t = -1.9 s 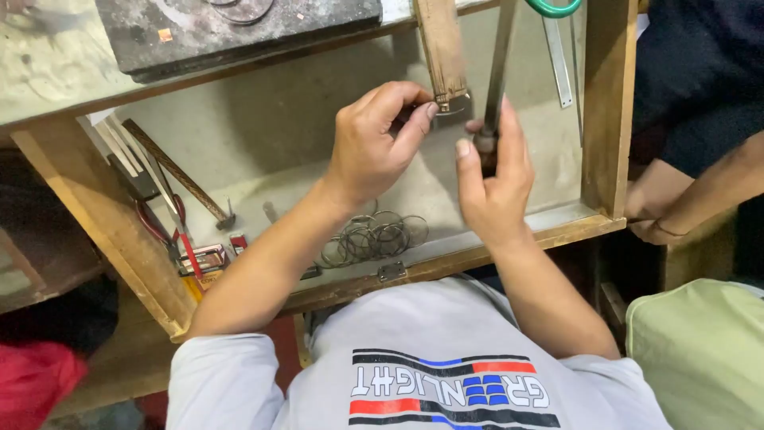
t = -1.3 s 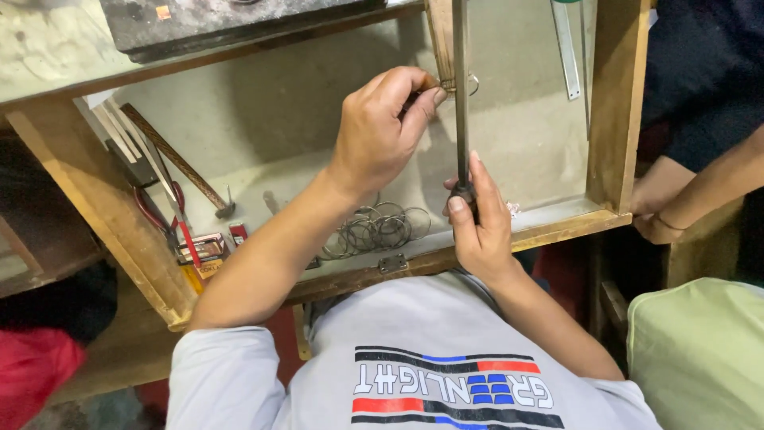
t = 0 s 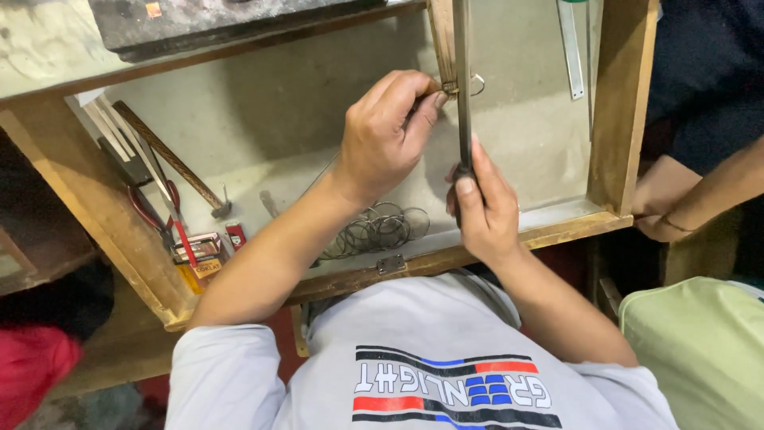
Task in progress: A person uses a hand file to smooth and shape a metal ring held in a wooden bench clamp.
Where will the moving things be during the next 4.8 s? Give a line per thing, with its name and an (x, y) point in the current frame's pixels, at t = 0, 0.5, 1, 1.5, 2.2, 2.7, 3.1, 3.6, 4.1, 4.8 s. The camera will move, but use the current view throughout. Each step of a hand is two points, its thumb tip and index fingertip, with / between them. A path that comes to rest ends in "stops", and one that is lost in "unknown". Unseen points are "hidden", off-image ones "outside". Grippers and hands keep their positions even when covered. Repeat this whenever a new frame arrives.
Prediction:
metal hand file with wooden handle: (463, 84) (463, 94) (464, 95) (464, 102) (464, 66) (464, 84) (466, 114) (563, 142) (541, 148) (611, 97)
open metal ring: (466, 86) (465, 85) (464, 84) (465, 85) (464, 85) (464, 85) (465, 87) (459, 128) (473, 210) (475, 174)
left hand: (435, 93)/(431, 99) (435, 93)/(431, 99) (436, 95)/(430, 100) (436, 95)/(430, 100) (436, 92)/(429, 97) (436, 93)/(430, 98) (436, 94)/(431, 100) (437, 137)/(438, 140) (459, 199)/(461, 203) (450, 162)/(452, 166)
right hand: (467, 181)/(473, 139) (467, 195)/(475, 154) (463, 198)/(473, 158) (463, 204)/(473, 165) (461, 161)/(475, 114) (458, 182)/(472, 138) (465, 216)/(474, 177) (550, 222)/(574, 189) (547, 217)/(564, 188) (515, 179)/(536, 157)

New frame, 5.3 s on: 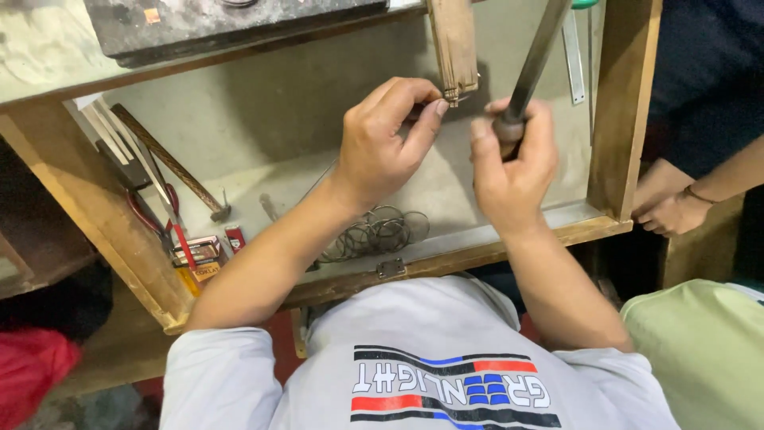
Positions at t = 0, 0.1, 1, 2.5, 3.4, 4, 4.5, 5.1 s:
metal hand file with wooden handle: (537, 54) (500, 69) (469, 68) (595, 139) (574, 87) (485, 91) (467, 116) (474, 135)
open metal ring: (460, 93) (461, 89) (460, 92) (489, 178) (477, 166) (462, 90) stops
left hand: (439, 103)/(435, 106) (438, 103)/(434, 108) (436, 98)/(436, 103) (467, 171)/(466, 177) (460, 157)/(454, 168) (436, 99)/(433, 101) stops
right hand: (481, 123)/(495, 115) (457, 166)/(472, 140) (439, 154)/(481, 106) (541, 225)/(576, 190) (509, 148)/(534, 111) (453, 179)/(495, 135) (447, 209)/(475, 173) (457, 232)/(484, 193)

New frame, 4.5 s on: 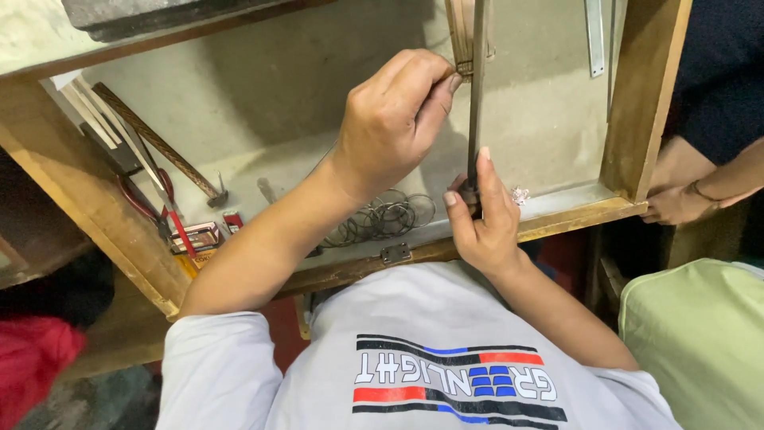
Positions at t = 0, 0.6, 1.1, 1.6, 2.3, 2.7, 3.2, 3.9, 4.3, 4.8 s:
metal hand file with wooden handle: (477, 93) (484, 114) (637, 119) (624, 132) (571, 61) (542, 65) (483, 98) (481, 98) (483, 50) (484, 39)
open metal ring: (473, 67) (478, 63) (496, 185) (503, 191) (459, 119) (471, 72) (482, 59) (484, 57) (475, 61) (470, 67)
left hand: (446, 74)/(446, 84) (452, 75)/(447, 81) (479, 165)/(478, 171) (485, 187)/(487, 194) (444, 107)/(446, 110) (447, 80)/(444, 86) (451, 78)/(451, 79) stops
right hand: (454, 194)/(485, 156) (465, 217)/(494, 177) (531, 200)/(543, 188) (522, 215)/(533, 193) (487, 113)/(516, 110) (490, 138)/(507, 101) (465, 197)/(493, 160) (465, 196)/(488, 160) (460, 139)/(492, 92) (463, 122)/(500, 68)

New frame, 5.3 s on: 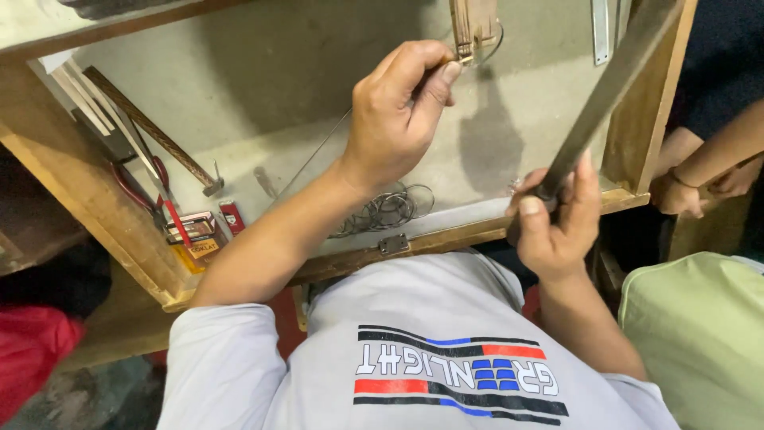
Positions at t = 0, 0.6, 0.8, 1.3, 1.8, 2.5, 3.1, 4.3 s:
metal hand file with wooden handle: (599, 107) (577, 133) (573, 135) (576, 143) (573, 149) stops
open metal ring: (480, 44) (491, 198) (487, 214) (529, 233) (509, 234) (508, 242) (509, 237) (508, 231)
left hand: (449, 68)/(449, 75) (477, 171)/(487, 177) (477, 189)/(487, 194) (493, 227)/(505, 212) (492, 267)/(505, 243) (491, 268)/(512, 260) (492, 263)/(509, 252) (488, 256)/(500, 244)
right hand: (532, 199)/(585, 157) (571, 202)/(593, 165) (566, 204)/(587, 164) (592, 200)/(610, 172) (535, 263)/(541, 242) (539, 262)/(539, 247) (536, 255)/(537, 238) (527, 245)/(530, 235)

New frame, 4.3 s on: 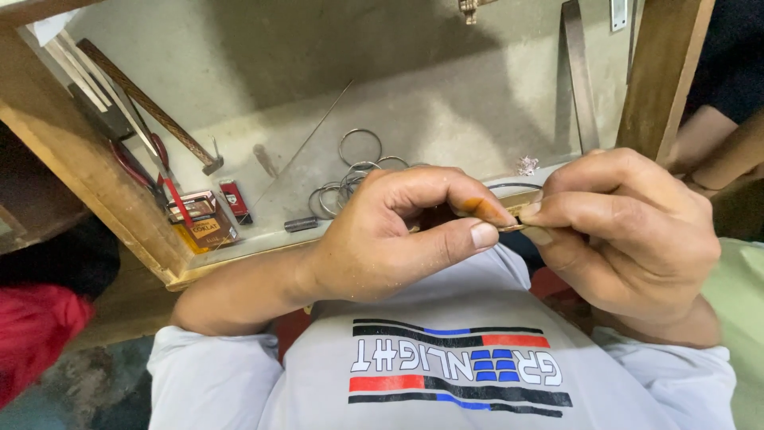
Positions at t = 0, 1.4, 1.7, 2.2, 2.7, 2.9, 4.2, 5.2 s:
open metal ring: (513, 207) (509, 201) (512, 196) (509, 182) (491, 178) (503, 193) (511, 216) (501, 213)
left hand: (491, 233)/(505, 220) (490, 211)/(504, 195) (491, 206)/(502, 189) (492, 190)/(502, 179) (474, 181)/(496, 167) (489, 192)/(506, 185) (485, 207)/(499, 199) (479, 203)/(489, 196)
right hand: (533, 222)/(537, 211) (528, 188)/(537, 187) (528, 184)/(535, 183) (530, 168)/(530, 170) (543, 156)/(533, 135) (533, 163)/(521, 140) (535, 181)/(532, 173) (520, 184)/(513, 181)

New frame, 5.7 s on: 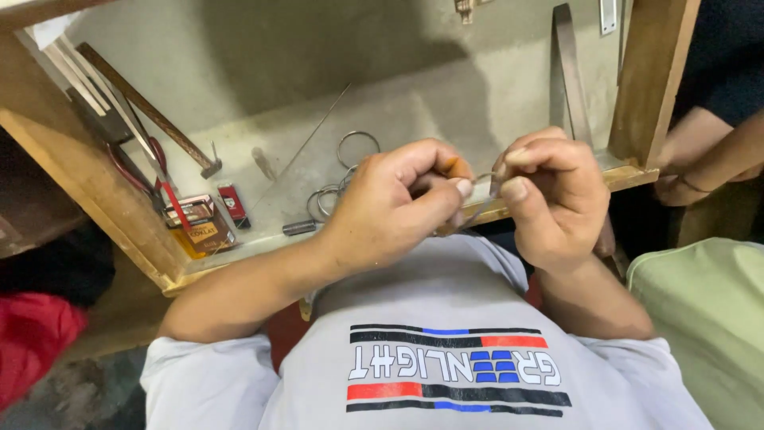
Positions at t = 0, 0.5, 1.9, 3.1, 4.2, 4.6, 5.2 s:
left hand: (463, 187)/(464, 194) (511, 227)/(502, 201) (529, 266)/(540, 239) (525, 266)/(527, 248) (520, 266)/(519, 254) (520, 267)/(518, 254) (518, 266)/(517, 260)
right hand: (514, 181)/(520, 163) (572, 226)/(635, 150) (586, 273)/(670, 227) (563, 261)/(605, 209) (552, 263)/(599, 201) (554, 264)/(598, 195) (545, 264)/(602, 211)

